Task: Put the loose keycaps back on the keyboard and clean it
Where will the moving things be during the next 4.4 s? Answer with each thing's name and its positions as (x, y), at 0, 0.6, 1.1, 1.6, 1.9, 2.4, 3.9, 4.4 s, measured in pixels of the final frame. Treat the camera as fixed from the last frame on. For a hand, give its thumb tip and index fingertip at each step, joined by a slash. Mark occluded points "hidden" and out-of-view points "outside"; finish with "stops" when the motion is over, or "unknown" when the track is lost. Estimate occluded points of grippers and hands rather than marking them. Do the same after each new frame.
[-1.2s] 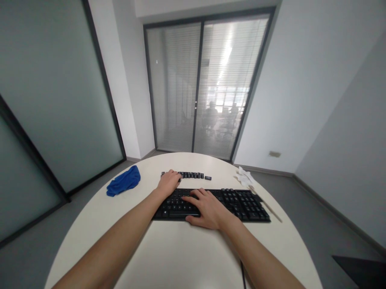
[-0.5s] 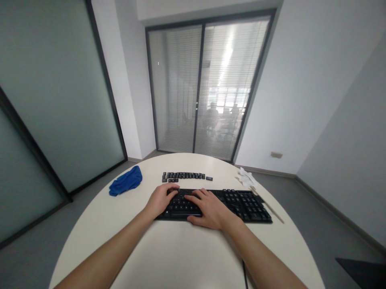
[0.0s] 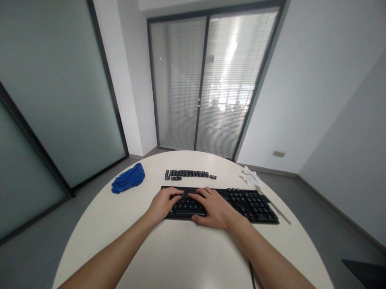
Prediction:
left hand: (180, 196)/(185, 193) (179, 196)/(186, 196) (180, 196)/(183, 191) (177, 199)/(182, 194) (178, 202)/(183, 195) (177, 193)/(182, 193) (182, 180)/(187, 179) (180, 182)/(187, 179)

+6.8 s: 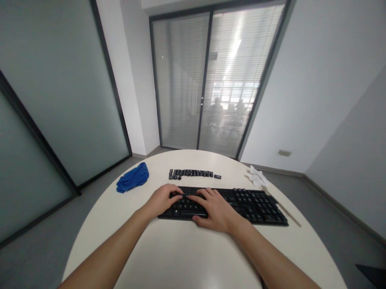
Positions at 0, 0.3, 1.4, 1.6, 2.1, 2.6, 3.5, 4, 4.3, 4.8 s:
small black keycap: (180, 177) (180, 177) (180, 177) (180, 177) (180, 177) (180, 177) (184, 179) (180, 191) (179, 194) (181, 197)
left hand: (181, 196)/(184, 195) (180, 196)/(184, 197) (182, 196)/(184, 199) (182, 197)/(183, 201) (182, 193)/(183, 197) (177, 182)/(179, 179) (184, 182)/(189, 180) (177, 193)/(181, 191) (177, 195)/(180, 196) (178, 197)/(181, 197)

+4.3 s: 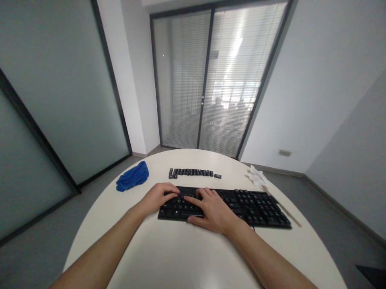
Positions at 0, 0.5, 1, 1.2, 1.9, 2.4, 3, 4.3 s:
left hand: (177, 194)/(180, 195) (178, 196)/(180, 196) (177, 196)/(181, 199) (178, 197)/(183, 200) (179, 196)/(179, 191) (176, 196)/(180, 194) (172, 186)/(176, 184) (178, 180)/(182, 177)

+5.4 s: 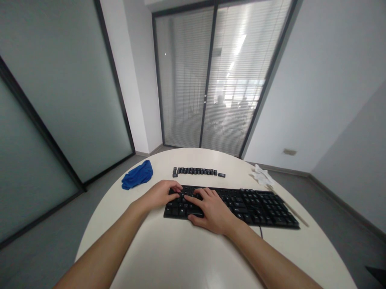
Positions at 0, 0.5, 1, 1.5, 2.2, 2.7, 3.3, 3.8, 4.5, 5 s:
left hand: (178, 196)/(182, 191) (177, 195)/(181, 194) (177, 194)/(180, 193) (177, 195)/(184, 195) (177, 193)/(183, 191) (180, 192)/(179, 188) (182, 191)/(176, 190) (182, 192)/(176, 193) (171, 179)/(171, 179) (174, 180)/(179, 176)

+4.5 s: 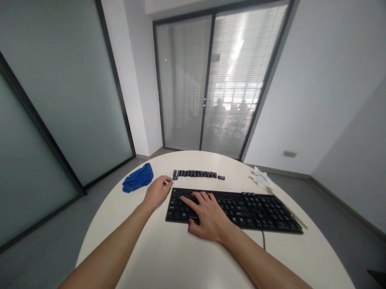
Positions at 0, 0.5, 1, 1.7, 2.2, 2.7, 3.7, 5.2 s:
medium-width black keycap: (175, 178) (175, 179) (174, 182) (169, 187) (175, 191) (174, 196) (174, 197) (173, 199)
left hand: (172, 182)/(172, 182) (174, 183)/(179, 179) (173, 185)/(177, 183) (169, 188)/(173, 187) (175, 192)/(178, 192) (174, 197)/(177, 195) (177, 194)/(176, 198) (174, 196)/(169, 198)

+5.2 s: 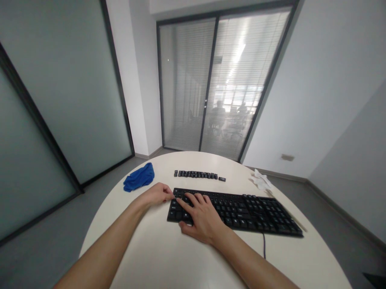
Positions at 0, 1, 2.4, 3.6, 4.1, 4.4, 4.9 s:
black keyboard: (232, 212) (232, 212) (232, 212) (232, 212) (225, 209) (212, 202) (212, 202)
wide black keycap: (222, 179) (222, 179) (241, 197) (244, 201) hidden hidden hidden
left hand: (176, 196)/(171, 198) (184, 191)/(186, 189) (185, 192)/(186, 191) (185, 191)/(187, 189) (203, 231)/(206, 199) (197, 213)/(196, 194) (204, 212)/(199, 192)

